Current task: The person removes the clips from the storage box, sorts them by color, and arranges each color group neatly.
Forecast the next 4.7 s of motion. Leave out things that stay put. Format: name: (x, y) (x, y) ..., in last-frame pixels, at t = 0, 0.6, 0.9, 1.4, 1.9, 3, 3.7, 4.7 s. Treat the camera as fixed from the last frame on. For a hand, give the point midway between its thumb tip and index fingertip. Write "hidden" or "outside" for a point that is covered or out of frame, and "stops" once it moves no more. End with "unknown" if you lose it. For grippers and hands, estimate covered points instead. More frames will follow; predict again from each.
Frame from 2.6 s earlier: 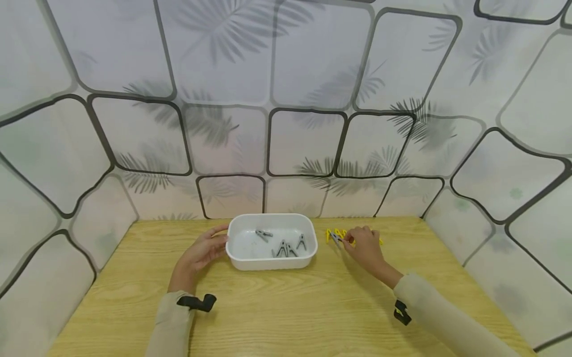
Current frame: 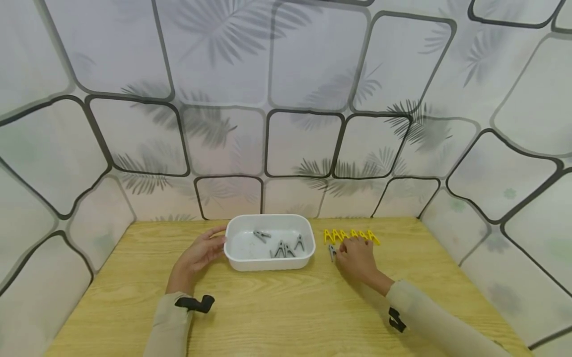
gray clothespin: (261, 235) (261, 235) (261, 235) (261, 235) (261, 235) (262, 236) (261, 229) (295, 226)
right hand: (339, 253) (326, 233) (312, 227) (284, 230) (272, 235) (268, 240) (267, 234) (299, 232)

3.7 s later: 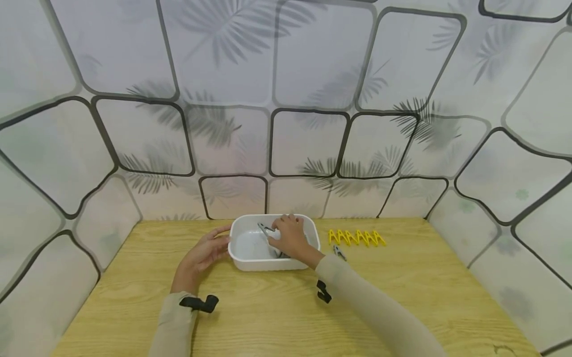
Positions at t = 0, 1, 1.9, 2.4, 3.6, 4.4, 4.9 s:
gray clothespin: (265, 229) (299, 227) (345, 239) (349, 247) stops
right hand: (271, 234) (304, 232) (349, 245) (352, 253) (351, 258) (350, 255) (346, 248)

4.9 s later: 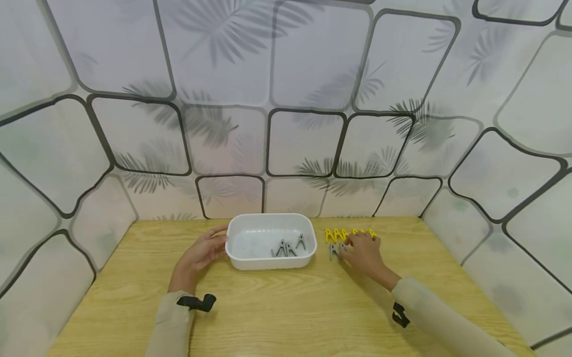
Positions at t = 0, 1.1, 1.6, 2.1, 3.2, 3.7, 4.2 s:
gray clothespin: (290, 250) (290, 250) (290, 250) (291, 248) (285, 246) (284, 243) (291, 233)
right hand: (342, 247) (290, 240) (289, 249) (288, 251) (289, 251) (289, 245) (294, 236)

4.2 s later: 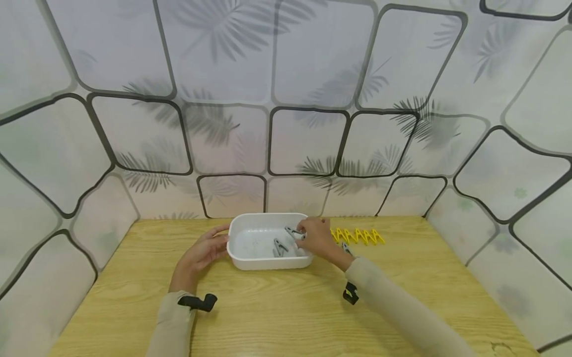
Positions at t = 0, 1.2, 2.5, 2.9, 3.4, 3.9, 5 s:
gray clothespin: (293, 233) (340, 231) (358, 246) (357, 248) (356, 249) (355, 249) hidden
right hand: (296, 236) (343, 235) (359, 251) (358, 256) (359, 258) (358, 256) (319, 225)

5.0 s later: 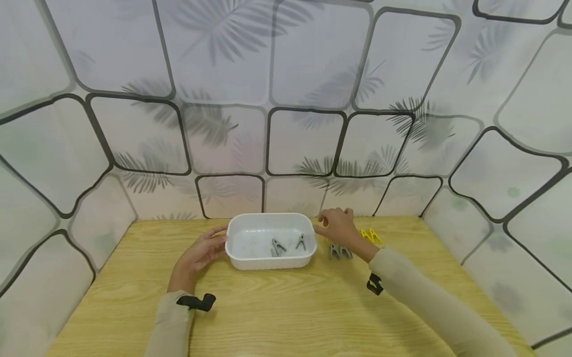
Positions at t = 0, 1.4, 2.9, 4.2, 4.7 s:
gray clothespin: (278, 246) (278, 246) (274, 242) (281, 229) (318, 228)
right hand: (317, 225) (278, 246) (279, 243) (286, 230) (322, 231)

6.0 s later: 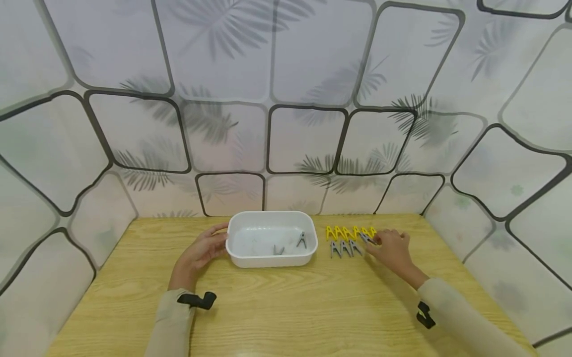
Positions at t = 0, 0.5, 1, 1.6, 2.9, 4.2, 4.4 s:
right hand: (369, 245) (373, 252) (372, 253) (369, 254) (329, 219) (283, 242) (279, 246)

